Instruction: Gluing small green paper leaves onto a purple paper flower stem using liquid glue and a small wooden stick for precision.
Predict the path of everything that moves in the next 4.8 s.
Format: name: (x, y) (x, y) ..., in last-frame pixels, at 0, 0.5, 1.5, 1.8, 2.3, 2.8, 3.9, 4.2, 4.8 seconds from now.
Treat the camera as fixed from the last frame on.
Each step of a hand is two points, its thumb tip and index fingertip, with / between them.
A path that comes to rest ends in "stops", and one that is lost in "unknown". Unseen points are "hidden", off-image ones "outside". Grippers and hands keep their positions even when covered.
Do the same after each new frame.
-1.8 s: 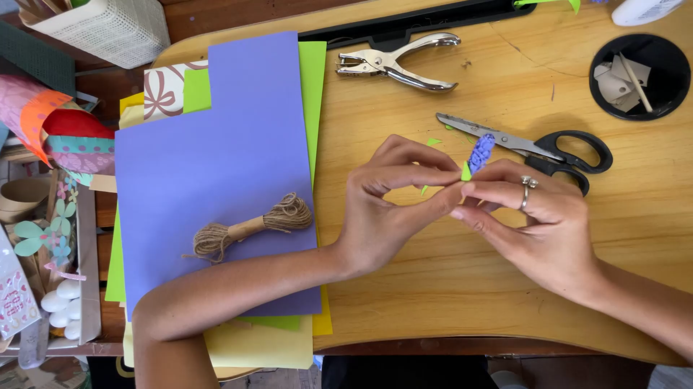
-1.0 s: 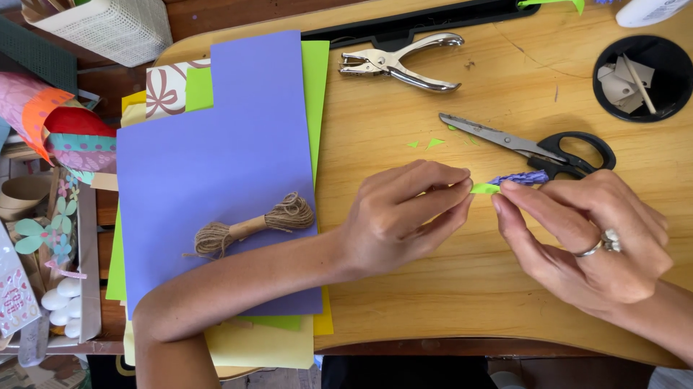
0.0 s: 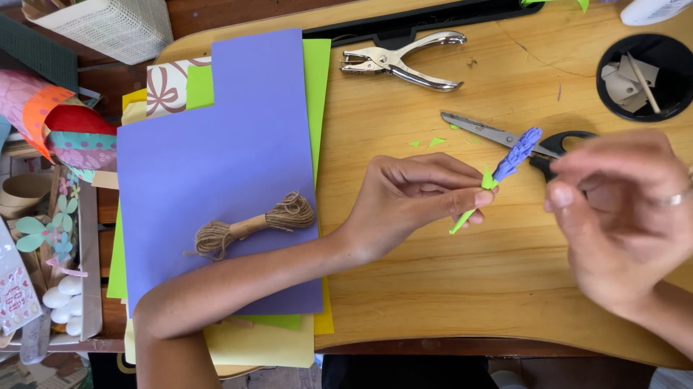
purple paper flower with green stem: (499, 175) (516, 196) (505, 204) (500, 205) (484, 173) (497, 190) (491, 178) (503, 178) (498, 174)
small green paper leaf: (488, 182) (505, 201) (498, 199) (491, 206) (473, 182) (483, 198) (472, 176) (490, 187) (492, 186)
left hand: (480, 203)/(486, 189) (488, 221)/(501, 209) (494, 228)/(504, 218) (492, 231)/(493, 224) (474, 192)/(472, 192) (478, 204)/(478, 196) (477, 201)/(481, 185) (483, 209)/(492, 191) (485, 199)/(485, 180)
right hand: (556, 179)/(572, 164) (539, 197)/(530, 159) (521, 197)/(513, 174) (514, 205)/(507, 177) (499, 190)/(517, 177) (490, 202)/(515, 193) (490, 212)/(503, 184) (496, 208)/(504, 192) (501, 211)/(501, 195)

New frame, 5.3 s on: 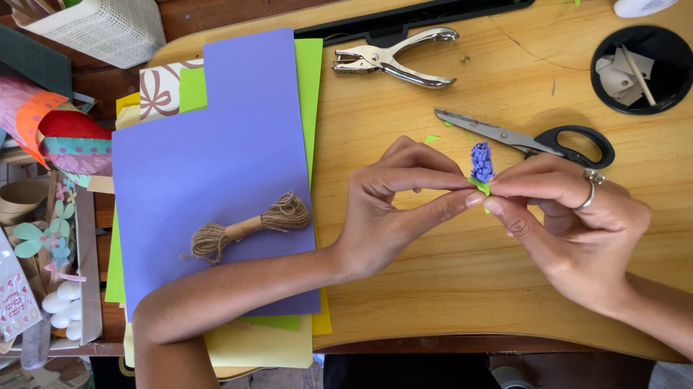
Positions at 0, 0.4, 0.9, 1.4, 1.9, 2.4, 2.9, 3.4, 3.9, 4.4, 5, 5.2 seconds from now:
purple paper flower with green stem: (482, 175) (485, 178) (484, 183) (495, 199) (528, 201) (520, 229) (520, 215) (505, 193) (500, 189) (495, 178) (499, 182) (507, 187)
small green paper leaf: (480, 186) (478, 188) (476, 194) (475, 200) (522, 213) (517, 238) (514, 226) (497, 206) (501, 200) (493, 188) (499, 193) (490, 189)
left hand: (474, 203)/(474, 191) (472, 206)/(473, 191) (474, 205)/(473, 191) (470, 200)/(461, 201) (483, 236)/(513, 238) (483, 256)/(509, 246) (482, 246)/(504, 238) (479, 227)/(498, 211) (479, 225)/(495, 208) (473, 214)/(494, 187) (474, 209)/(487, 183) (475, 205)/(487, 180)
right hand: (490, 204)/(497, 188) (490, 207)/(492, 191) (487, 205)/(488, 195) (468, 215)/(480, 189) (519, 225)/(500, 205) (522, 253)/(497, 214) (525, 241)/(532, 227) (507, 217)/(540, 199) (512, 210)/(516, 205) (509, 208)/(498, 198) (499, 222)/(510, 188) (500, 207)/(506, 190)

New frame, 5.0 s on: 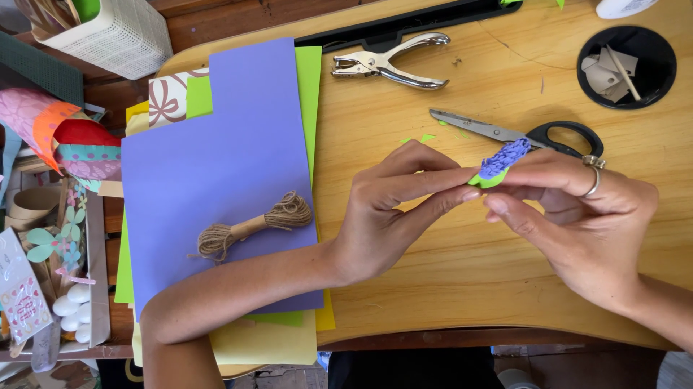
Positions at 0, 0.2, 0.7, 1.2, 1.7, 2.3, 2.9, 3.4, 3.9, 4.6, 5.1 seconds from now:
purple paper flower with green stem: (491, 171) (498, 175) (500, 182) (495, 186) (492, 179) (499, 181) (497, 180) (500, 182) (494, 187) (499, 178) (494, 179)
left hand: (468, 196)/(479, 170) (469, 193)/(478, 166) (463, 188)/(475, 170) (465, 190)/(479, 166) (465, 190)/(474, 170) (471, 186)/(473, 179) (467, 172)/(466, 167) (468, 174)/(468, 164) (470, 192)/(479, 167) (459, 190)/(483, 161) (462, 193)/(483, 164)
right hand: (493, 210)/(501, 177) (493, 195)/(498, 179) (502, 193)/(499, 183) (493, 202)/(491, 184) (500, 204)/(503, 177) (512, 192)/(504, 180) (502, 197)/(498, 172) (510, 187)/(488, 178) (519, 175)/(487, 184) (498, 190)/(499, 180) (489, 201)/(499, 183)

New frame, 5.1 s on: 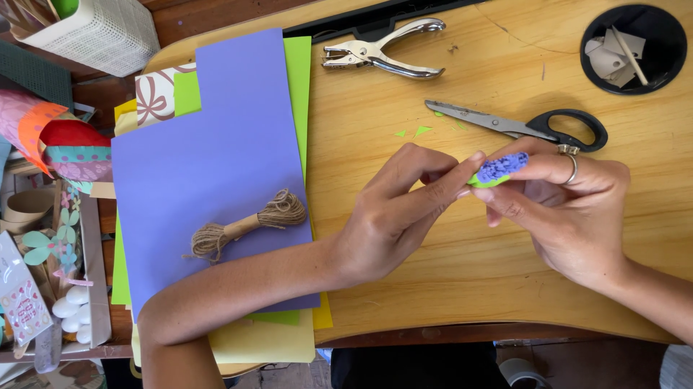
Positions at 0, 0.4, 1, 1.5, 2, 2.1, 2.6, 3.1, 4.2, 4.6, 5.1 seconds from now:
purple paper flower with green stem: (488, 174) (497, 192) (522, 159) (498, 181) (498, 182) (497, 182) (491, 184) (493, 189) (487, 189) (573, 140) (462, 177)
small green paper leaf: (488, 183) (491, 198) (512, 169) (494, 192) (489, 191) (487, 191) (490, 192) (491, 197) (495, 198) (558, 149) (488, 177)
left hand: (456, 190)/(476, 159) (446, 203)/(483, 175) (474, 205)/(484, 183) (476, 218)/(480, 199) (473, 210)/(475, 193) (471, 210)/(475, 193) (466, 209)/(472, 192) (467, 212)/(474, 196) (470, 211)/(478, 197) (470, 204)/(476, 176) (468, 201)/(466, 161)
right hand: (485, 196)/(494, 178) (485, 198)/(495, 184) (509, 183)/(498, 173) (489, 207)/(493, 196) (489, 205)/(488, 189) (489, 205)/(490, 188) (482, 212)/(491, 187) (495, 211)/(490, 184) (492, 210)/(492, 188) (547, 174)/(539, 168) (476, 183)/(483, 172)

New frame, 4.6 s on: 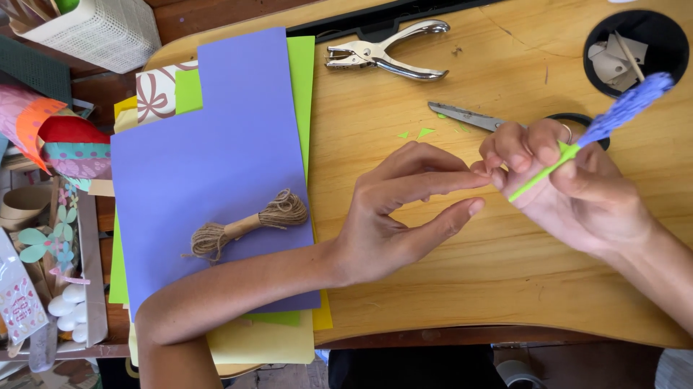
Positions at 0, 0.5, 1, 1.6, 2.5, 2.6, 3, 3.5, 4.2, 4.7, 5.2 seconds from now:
purple paper flower with green stem: (583, 143) (468, 178) (470, 199) (498, 159) (485, 166) (484, 161) (483, 159) (482, 159) (464, 160) stops
small green paper leaf: (567, 151) (494, 178) (500, 198) (514, 162) (497, 173) (496, 169) (494, 172) (488, 168) (498, 186) (460, 140) (427, 108)
left hand: (477, 205)/(484, 177) (475, 202)/(475, 162) (474, 209)/(485, 190) (476, 199)/(479, 160) (474, 198)/(482, 186) (473, 198)/(480, 183) (475, 196)/(478, 182) (470, 181)/(468, 174) (479, 206)/(489, 189) (454, 163)/(452, 150) (418, 129)/(416, 124)
right hand: (555, 176)/(547, 170) (481, 184)/(490, 173) (488, 195)/(500, 182) (501, 177)/(506, 154) (491, 190)/(492, 166) (502, 183)/(491, 163) (488, 189)/(496, 168) (508, 181)/(496, 164) (511, 174)/(494, 189) (597, 67)/(551, 79) outside

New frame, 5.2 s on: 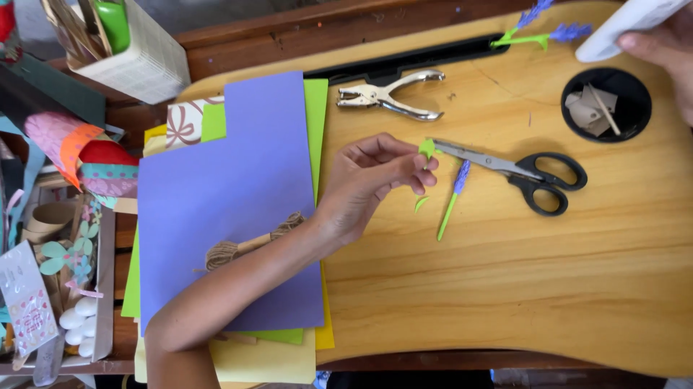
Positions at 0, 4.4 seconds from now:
small green paper leaf: (427, 148) (450, 166)
white glue bottle with orange nozzle: (628, 24) (602, 207)
left hand: (420, 165)/(418, 161) (437, 183)/(437, 171)
right hand: (625, 41)/outside (564, 216)/(594, 232)

